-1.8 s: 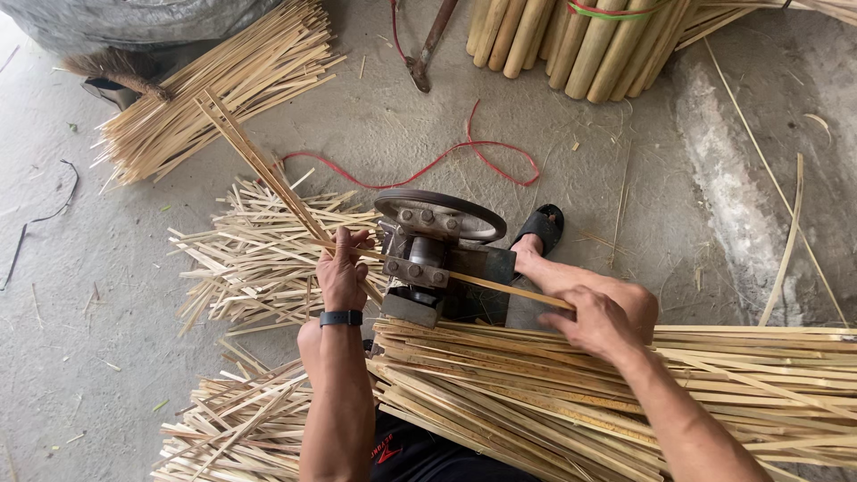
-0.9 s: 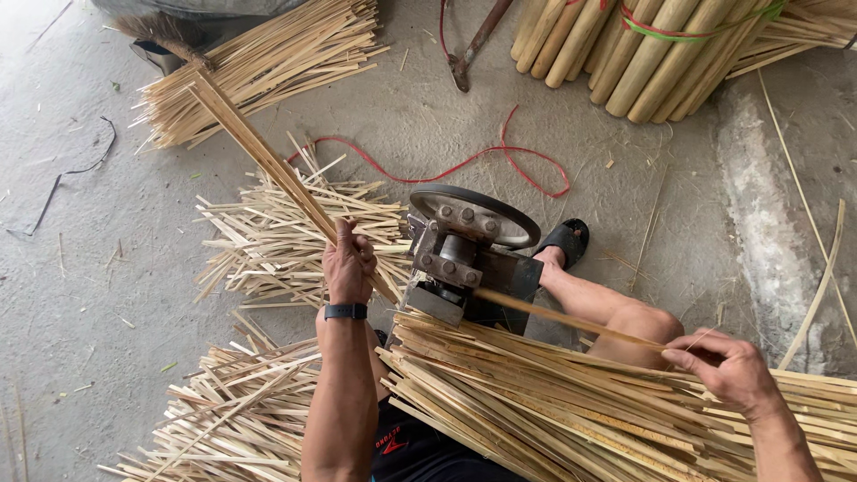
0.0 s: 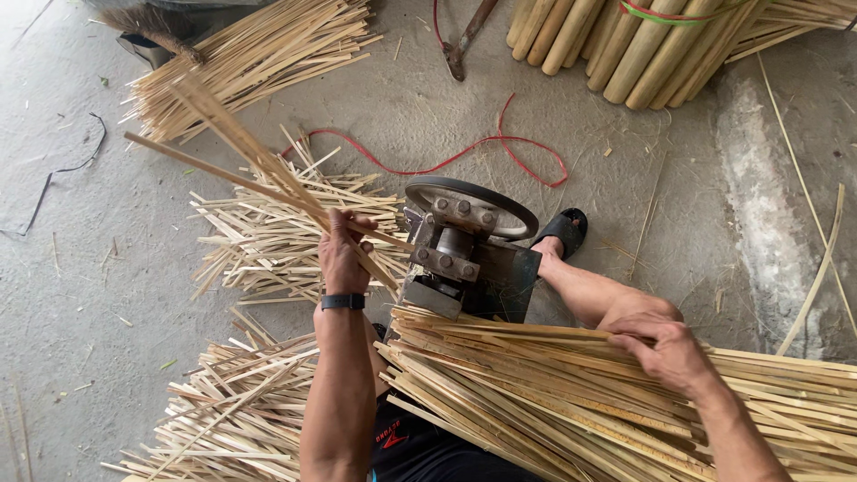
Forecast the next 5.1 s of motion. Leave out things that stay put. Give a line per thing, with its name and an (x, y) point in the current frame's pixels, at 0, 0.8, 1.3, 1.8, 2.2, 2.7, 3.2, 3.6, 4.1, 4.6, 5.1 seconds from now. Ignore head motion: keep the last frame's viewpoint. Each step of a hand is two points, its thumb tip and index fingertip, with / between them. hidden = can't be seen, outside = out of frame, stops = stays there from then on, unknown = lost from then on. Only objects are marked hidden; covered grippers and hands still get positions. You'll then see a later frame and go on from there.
bunch of thin bamboo strips: (287, 185) (319, 183) (308, 173) (280, 196) (313, 185) (306, 174) (271, 200) (318, 184) (278, 190) (326, 183) (298, 175)
thin bamboo strip: hidden (525, 287) (281, 196) hidden hidden hidden hidden hidden hidden hidden hidden
thin bamboo strip: hidden hidden hidden (593, 304) (537, 284) (427, 250) hidden hidden hidden hidden hidden
thin bamboo strip: hidden hidden hidden hidden hidden hidden (533, 296) (447, 260) hidden hidden hidden
thin bamboo strip: hidden hidden hidden hidden hidden hidden hidden hidden (574, 326) (500, 280) (267, 189)
left hand: (331, 211)/(351, 216) (365, 220)/(368, 220) (354, 213)/(361, 218) (320, 217)/(339, 218) (359, 219)/(363, 221) (357, 214)/(367, 220) (317, 220)/(336, 218) (362, 219)/(367, 221) (324, 216)/(339, 219) (375, 221)/(374, 215) (346, 213)/(356, 220)
right hand: (614, 343)/(611, 333) (618, 338)/(623, 323) (606, 354)/(601, 338) (637, 336)/(637, 323) (607, 315)/(607, 314) (576, 348)/(600, 333) (568, 316)/(563, 310) (543, 319)/(555, 307) (617, 332)/(618, 326) (580, 329)/(585, 320) (578, 347)/(577, 343)

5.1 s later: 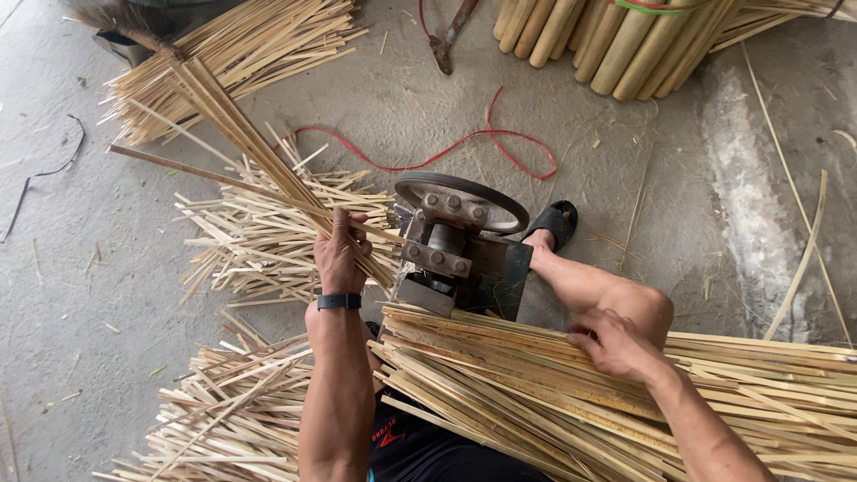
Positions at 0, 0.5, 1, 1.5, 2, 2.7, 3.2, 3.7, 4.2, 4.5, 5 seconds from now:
bunch of thin bamboo strips: (287, 174) (264, 189) (311, 183) (284, 186) (311, 185) (262, 200) (312, 186) (259, 198) (288, 194) (314, 184) (278, 192)
thin bamboo strip: hidden (586, 311) (505, 275) (250, 194) hidden hidden hidden hidden hidden hidden hidden
thin bamboo strip: hidden hidden hidden (610, 329) (512, 282) hidden hidden hidden hidden hidden hidden
thin bamboo strip: hidden hidden hidden hidden hidden (583, 303) (482, 271) hidden hidden hidden hidden
thin bamboo strip: hidden hidden hidden hidden hidden hidden hidden (583, 335) (578, 300) (504, 277) (248, 206)
left hand: (336, 211)/(346, 218) (315, 215)/(324, 223) (358, 218)/(358, 214) (329, 212)/(337, 216) (356, 219)/(357, 217) (302, 219)/(315, 222) (356, 217)/(358, 219) (305, 213)/(316, 220) (340, 224)/(337, 214) (364, 220)/(360, 213) (321, 212)/(328, 218)
right hand: (571, 338)/(570, 334) (652, 338)/(656, 335) (591, 322)/(600, 306) (626, 337)/(623, 328) (598, 323)/(599, 307) (656, 331)/(658, 329) (575, 344)/(580, 328) (619, 344)/(625, 340) (667, 336)/(673, 333) (599, 320)/(604, 310) (624, 335)/(620, 327)

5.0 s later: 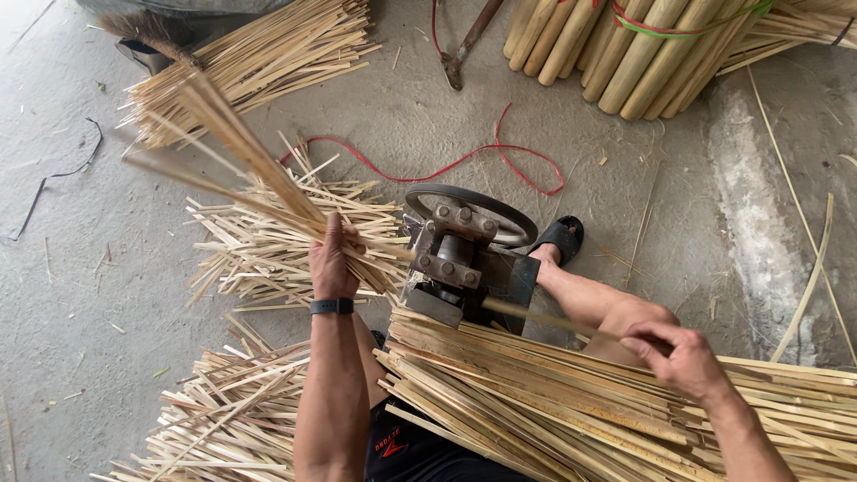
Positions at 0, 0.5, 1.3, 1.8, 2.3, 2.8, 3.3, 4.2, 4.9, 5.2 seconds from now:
bunch of thin bamboo strips: (291, 194) (320, 186) (284, 185) (314, 187) (337, 191) (283, 193) (309, 196) (315, 188) (305, 192) (282, 196)
thin bamboo strip: (583, 329) (497, 280) hidden hidden hidden hidden hidden hidden hidden hidden
thin bamboo strip: hidden hidden hidden (593, 303) (493, 280) hidden hidden hidden hidden hidden
thin bamboo strip: hidden hidden hidden hidden hidden (600, 295) (585, 313) (279, 201) hidden hidden
left hand: (332, 216)/(338, 221) (371, 223)/(364, 218) (331, 215)/(337, 218) (359, 222)/(357, 216) (377, 225)/(375, 220) (328, 219)/(335, 227) (351, 226)/(350, 225) (359, 221)/(358, 215) (342, 220)/(346, 221) (322, 216)/(328, 222)
right hand: (629, 349)/(625, 341) (573, 325)/(581, 305) (586, 356)/(586, 344) (648, 336)/(654, 327) (587, 339)/(598, 329) (635, 349)/(628, 341) (667, 346)/(667, 338) (574, 353)/(570, 348) (649, 364)/(653, 355) (660, 349)/(670, 345)

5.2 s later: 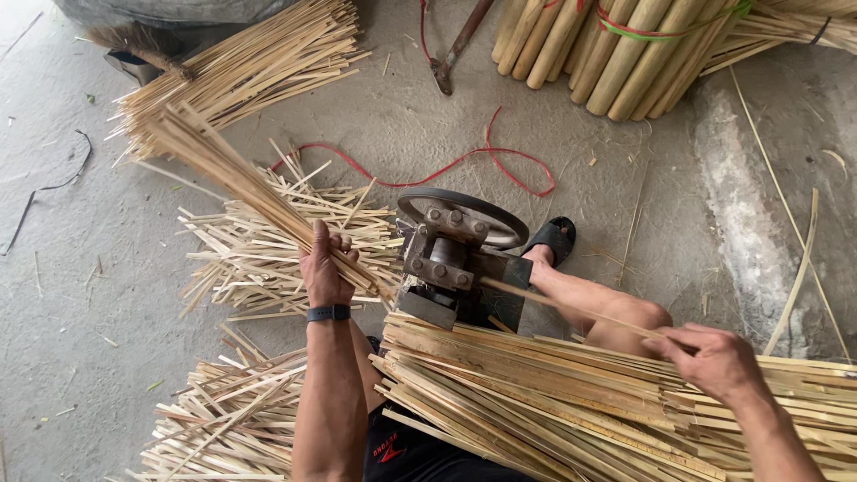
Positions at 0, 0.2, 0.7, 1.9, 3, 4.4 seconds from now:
bunch of thin bamboo strips: (274, 204) (305, 200) (310, 200) (306, 193) (315, 196) (300, 203)
thin bamboo strip: (589, 315) (528, 298) (287, 209) hidden hidden hidden
left hand: (314, 222)/(320, 228) (355, 229)/(344, 224) (353, 228)/(349, 223) (355, 225)/(353, 219) (361, 226)/(353, 223) (347, 227)/(343, 222)
right hand: (653, 346)/(662, 342) (606, 339)/(609, 326) (616, 376)/(612, 361) (559, 348)/(558, 344) (570, 358)/(570, 352) (585, 347)/(584, 343)

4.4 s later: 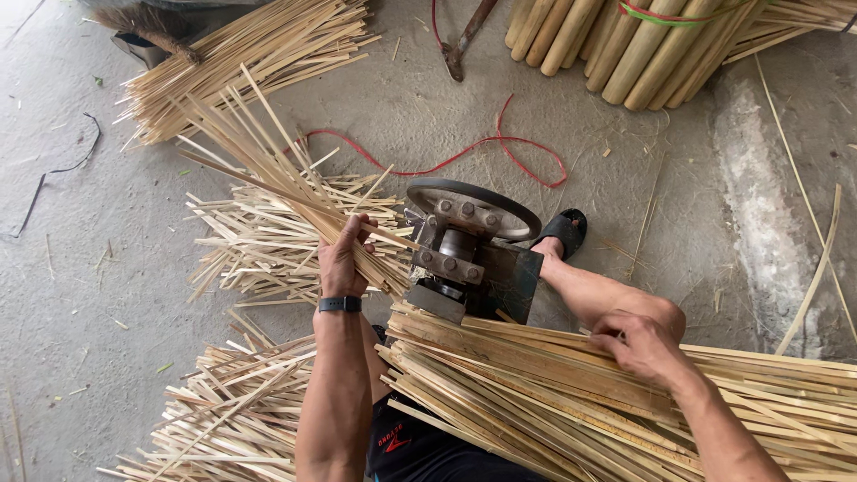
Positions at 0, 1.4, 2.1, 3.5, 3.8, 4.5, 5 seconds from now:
bunch of thin bamboo strips: (305, 195) (306, 191) (317, 188) (326, 196) (323, 190) (320, 198) (317, 188)
thin bamboo strip: hidden (579, 311) (392, 240) hidden hidden hidden hidden
thin bamboo strip: hidden hidden hidden (528, 289) (388, 238) hidden hidden
thin bamboo strip: hidden hidden hidden hidden hidden (501, 278) (271, 192)
left hand: (353, 220)/(348, 215) (346, 217)/(345, 216) (364, 217)/(355, 214) (370, 225)/(360, 217) (365, 220)/(357, 211) (366, 225)/(354, 220) (361, 219)/(355, 211)
right hand: (593, 344)/(591, 339) (631, 336)/(629, 329) (581, 354)/(582, 350) (599, 328)/(604, 316) (592, 344)/(597, 341) (587, 322)/(593, 310) (591, 348)/(589, 340)

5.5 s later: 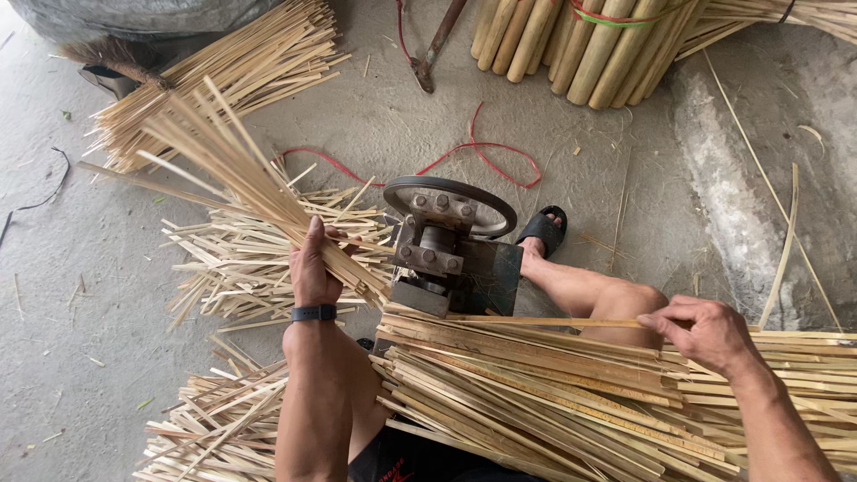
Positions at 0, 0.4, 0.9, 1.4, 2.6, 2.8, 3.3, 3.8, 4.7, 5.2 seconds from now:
bunch of thin bamboo strips: (274, 201) (290, 205) (303, 196) (271, 212) (269, 213) (264, 210) (286, 205) (265, 212) outside outside
thin bamboo strip: (562, 321) (555, 290) (271, 208) hidden hidden hidden hidden hidden hidden hidden
thin bamboo strip: hidden hidden hidden hidden hidden (560, 322) (538, 290) (260, 213) hidden hidden
left hand: (315, 221)/(319, 227) (342, 231)/(332, 227) (342, 223)/(336, 215) (300, 221)/(308, 228) (294, 221)/(304, 221) (313, 226)/(305, 218) (353, 232)/(339, 224) (346, 234)/(339, 223) (220, 456)/outside (330, 244)/(315, 228)
right hand: (642, 324)/(652, 325) (640, 312)/(647, 312) (563, 342)/(564, 334) (666, 318)/(670, 318) (593, 338)/(593, 335) (629, 325)/(638, 322) (605, 313)/(607, 303) (581, 358)/(587, 356) (601, 350)/(601, 341) (645, 317)/(643, 314)

